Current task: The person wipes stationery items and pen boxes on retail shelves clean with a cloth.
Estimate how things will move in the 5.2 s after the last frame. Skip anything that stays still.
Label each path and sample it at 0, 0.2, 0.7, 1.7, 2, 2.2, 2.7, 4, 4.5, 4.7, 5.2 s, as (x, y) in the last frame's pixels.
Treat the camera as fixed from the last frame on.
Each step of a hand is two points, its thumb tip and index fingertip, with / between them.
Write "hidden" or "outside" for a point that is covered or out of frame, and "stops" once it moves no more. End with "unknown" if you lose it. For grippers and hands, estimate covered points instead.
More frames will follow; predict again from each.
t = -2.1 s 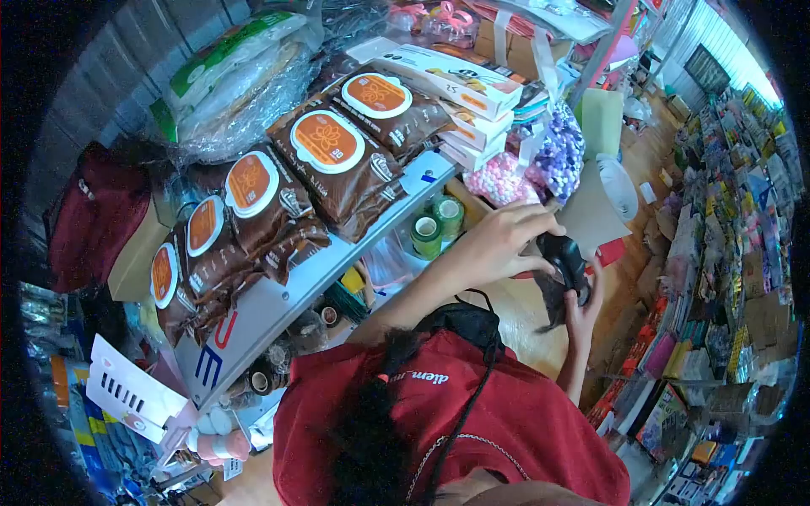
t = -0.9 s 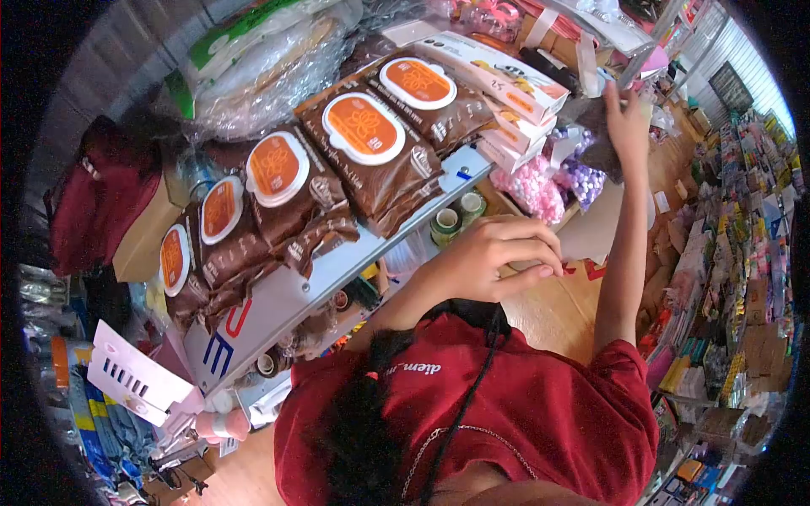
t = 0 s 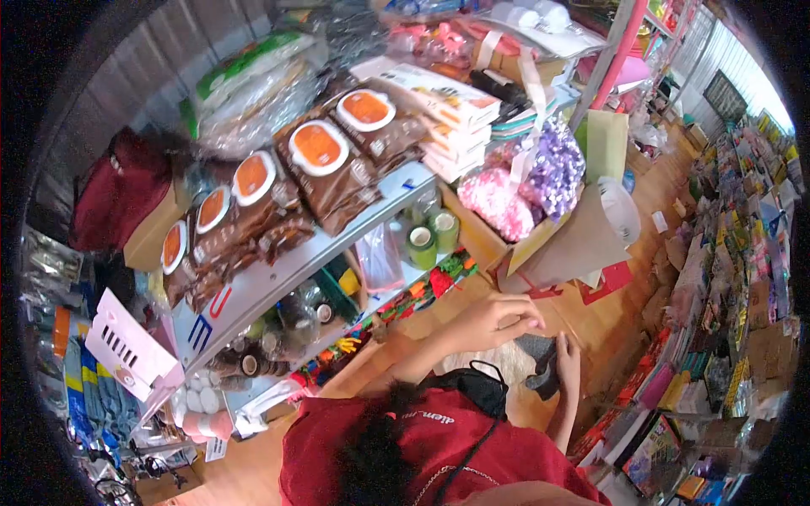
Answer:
grey cleaning cloth: (539, 363) (558, 338) (611, 316) (697, 245) (698, 223) (702, 202) (707, 180) (708, 137) (712, 135) stops
left hand: (534, 323)/(536, 323) (565, 271)/(567, 274) (649, 238)/(647, 244) (710, 210)/(710, 212) (705, 193)/(704, 197) (699, 186)/(697, 189) (659, 224)/(658, 229) (672, 145)/(672, 147) (675, 142)/(675, 145) (676, 133)/(676, 135) (690, 128)/(691, 130)
right hand: (560, 334)/(555, 336) (580, 308)/(573, 316) (630, 297)/(623, 305) (702, 231)/(698, 238) (699, 207)/(695, 212) (703, 189)/(699, 194) (709, 170)/(704, 172) (710, 133)/(709, 137) (714, 134)/(713, 136) stops

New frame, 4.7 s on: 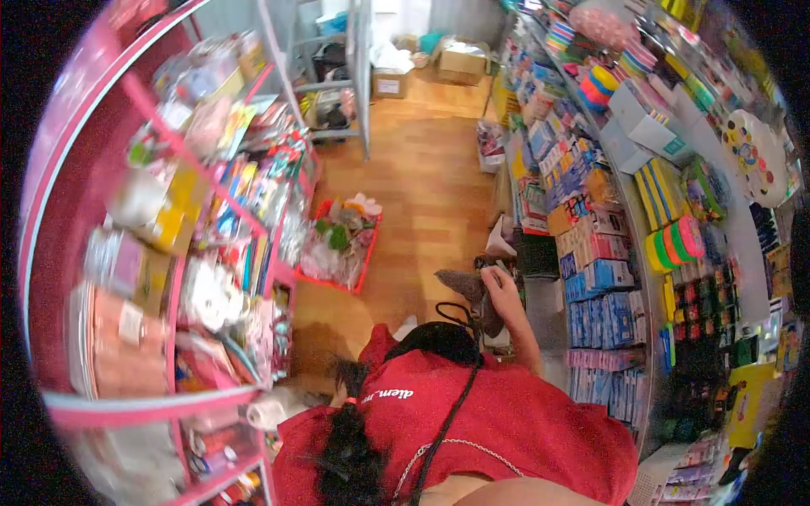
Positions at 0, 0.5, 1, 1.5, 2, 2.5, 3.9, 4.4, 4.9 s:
grey cleaning cloth: (472, 296) (490, 181) (515, 85) (556, 48) (545, 40) (523, 41) (535, 61) stops
left hand: (351, 365)/(356, 365) (400, 215)/(406, 215) (465, 90)/(470, 91) (550, 32)/(557, 30) (556, 37)/(562, 34) (533, 39)/(534, 41) (540, 60)/(548, 52) stops
right hand: (483, 276)/(482, 277) (504, 164)/(504, 171) (524, 77)/(523, 83) (576, 61)/(571, 62) (565, 43)/(555, 49) (544, 51)/(540, 54) (504, 67)/(502, 69) (514, 83)/(511, 85) (489, 61)/(489, 64)

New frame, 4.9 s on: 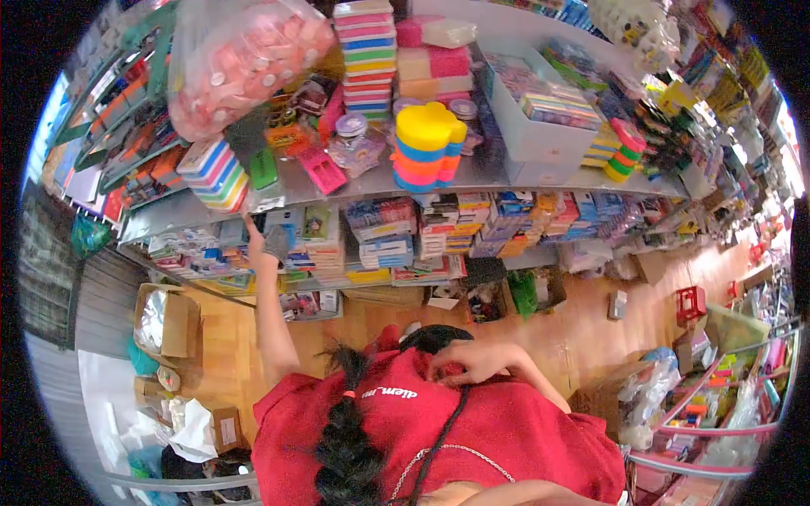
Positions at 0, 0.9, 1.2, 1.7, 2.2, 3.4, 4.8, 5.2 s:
grey cleaning cloth: (276, 242) (269, 248) (265, 251) (259, 252) (228, 314) (206, 278) (169, 280) (163, 303)
pale teal pen box: (240, 232) (240, 232) (240, 232) (240, 232) (240, 232) (204, 298) (174, 302) (184, 308)
left hand: (277, 228)/(245, 215) (269, 236)/(237, 212) (265, 237)/(235, 213) (260, 244)/(238, 213) (236, 288)/(234, 283) (182, 319)/(192, 300) (164, 303)/(167, 296) (186, 308)/(164, 291)
right hand: (444, 386)/(431, 381) (406, 456)/(395, 458) (370, 451)/(355, 451) (287, 414)/(279, 418) (222, 302)/(223, 277) (206, 265)/(200, 253) (164, 265)/(163, 253) (160, 288)/(158, 288)

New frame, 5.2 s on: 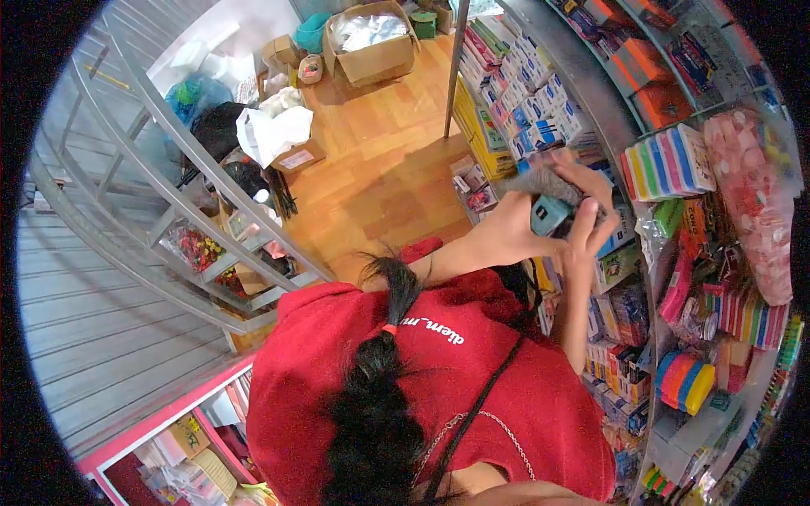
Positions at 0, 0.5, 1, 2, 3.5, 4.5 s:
grey cleaning cloth: (554, 185) (545, 182) (558, 156) (576, 187) (587, 230) (576, 243)
pale teal pen box: (549, 215) (531, 200) (526, 173) (531, 163) (565, 107) (566, 205)
left hand: (572, 251)/(574, 183) (561, 221)/(546, 171) (549, 185)/(524, 162) (489, 125)/(510, 131) (538, 183)/(543, 170) (580, 173)/(603, 167)
right hand: (587, 191)/(570, 165) (571, 197)/(552, 170) (573, 174)/(566, 151) (606, 171)/(597, 164) (583, 238)/(616, 203) (595, 210)/(613, 177)

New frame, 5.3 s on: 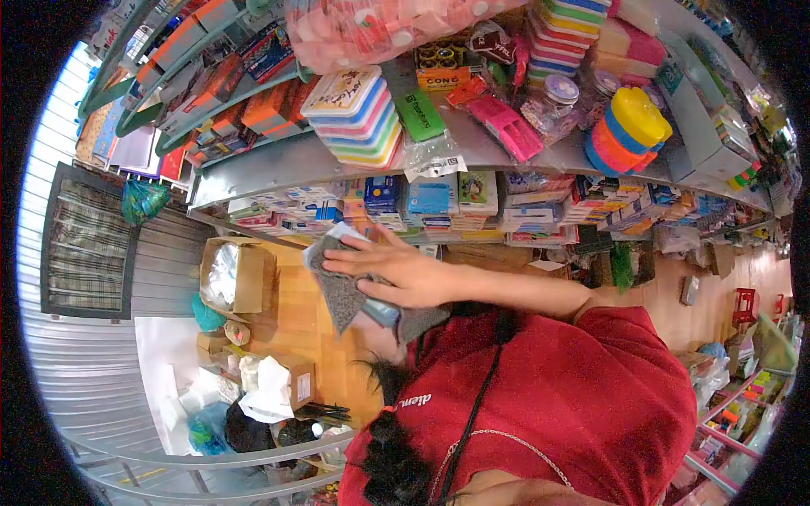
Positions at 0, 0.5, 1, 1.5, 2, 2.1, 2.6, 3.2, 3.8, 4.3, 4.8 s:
grey cleaning cloth: (352, 288) (278, 259) (271, 270) (377, 251) (462, 271) (485, 273) (527, 289) (472, 239) (459, 290) (448, 284) (470, 270)
pale teal pen box: (361, 278) (308, 258) (224, 242) (262, 171) (255, 177) stops
blue and white gel pen box: (430, 199) (430, 199) (430, 199) (430, 199) (430, 199) (436, 197) (441, 219) (485, 276) (464, 232) (450, 228) (444, 223)
left hand: (313, 280)/(334, 238) (252, 261)/(266, 216) (189, 252)/(202, 212) (267, 188)/(265, 156) (413, 222)/(406, 200) (439, 204)/(415, 178) (442, 244)/(426, 201) (467, 269)/(460, 237) (453, 265)/(448, 229) (450, 260)/(435, 219) (436, 244)/(426, 202)
right hand: (362, 289)/(330, 267) (292, 261)/(268, 238) (284, 267)/(257, 260) (384, 219)/(379, 203) (482, 249)/(481, 238) (505, 258)/(505, 248) (548, 274)/(553, 251) (490, 261)/(484, 224) (471, 303)/(471, 259) (463, 295)/(463, 247) (472, 258)/(472, 237)

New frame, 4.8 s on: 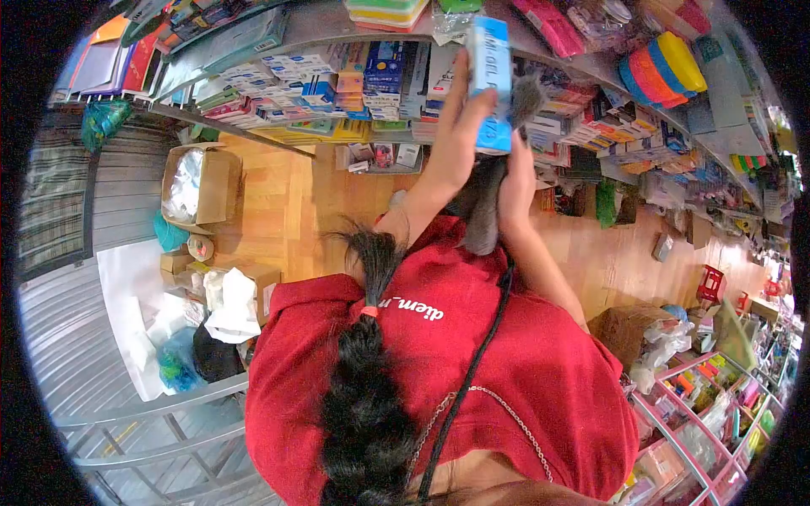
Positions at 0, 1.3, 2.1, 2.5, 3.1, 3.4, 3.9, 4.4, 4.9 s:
grey cleaning cloth: (506, 145) (573, 74) (505, 218) (548, 174) (479, 69) (510, 25) (455, 5) (398, 9) (273, 22)
blue and white gel pen box: (490, 86) (527, 129) (550, 134) (585, 123) (607, 112) (493, 134) (452, 103) (399, 99) (331, 121)
left hand: (496, 95)/(474, 58) (528, 164)/(505, 78) (551, 177)/(529, 82) (513, 120)/(556, 133) (466, 103)/(472, 68) (509, 71)/(537, 32) (457, 42)/outside (403, 14)/outside (297, 30)/(307, 7)
right hand: (516, 130)/(509, 112) (585, 84)/(552, 66) (588, 133)/(564, 116) (624, 142)/(607, 120) (666, 142)/(637, 98) (551, 102)/(518, 74) (491, 59)/(470, 45) (428, 55)/(413, 47) (335, 52)/(320, 63)

